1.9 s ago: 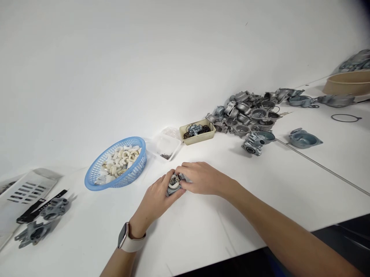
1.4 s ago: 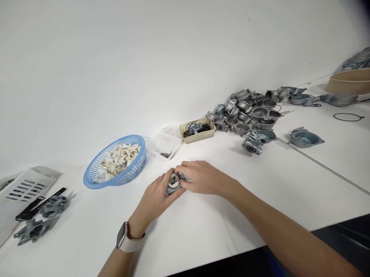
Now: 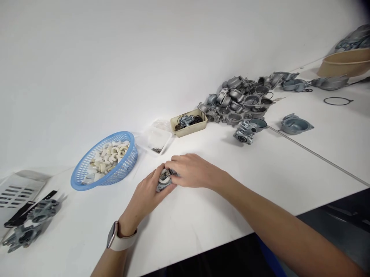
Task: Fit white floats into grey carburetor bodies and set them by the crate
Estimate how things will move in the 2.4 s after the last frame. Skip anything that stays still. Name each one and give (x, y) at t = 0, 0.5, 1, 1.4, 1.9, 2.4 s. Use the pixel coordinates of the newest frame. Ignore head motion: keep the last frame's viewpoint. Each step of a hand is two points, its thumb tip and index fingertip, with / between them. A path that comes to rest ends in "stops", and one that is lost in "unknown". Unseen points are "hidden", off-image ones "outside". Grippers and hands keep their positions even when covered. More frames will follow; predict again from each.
right hand: (175, 174)/(174, 174) (175, 176)/(175, 175) (174, 175)/(175, 175) (174, 176)/(176, 175) (175, 176)/(176, 175) (174, 180)/(166, 172)

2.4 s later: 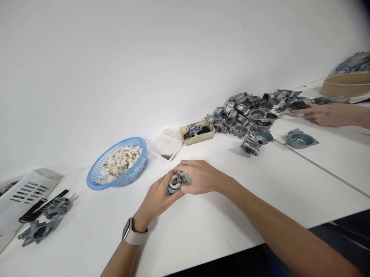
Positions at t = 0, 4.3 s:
grey carburetor body: (34, 232) outside
left hand: (185, 189)/(181, 174) (46, 222)/(30, 228)
right hand: (185, 185)/(177, 177) (200, 162)/(202, 161)

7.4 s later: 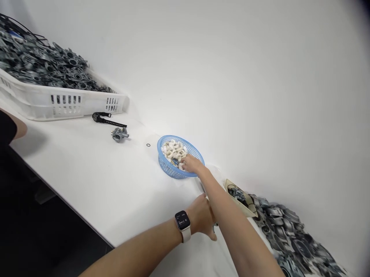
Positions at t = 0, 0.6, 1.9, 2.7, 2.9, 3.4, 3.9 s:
grey carburetor body: (210, 216) (212, 219) (218, 222) stops
white plastic float: hidden (225, 212) (220, 216) (212, 214) stops
right hand: (183, 165)/(180, 163) (227, 220)/(224, 206) (224, 228)/(218, 210) (231, 215)/(227, 206) (230, 208)/(225, 201) (206, 189)/(208, 187) (222, 192)/(217, 187)

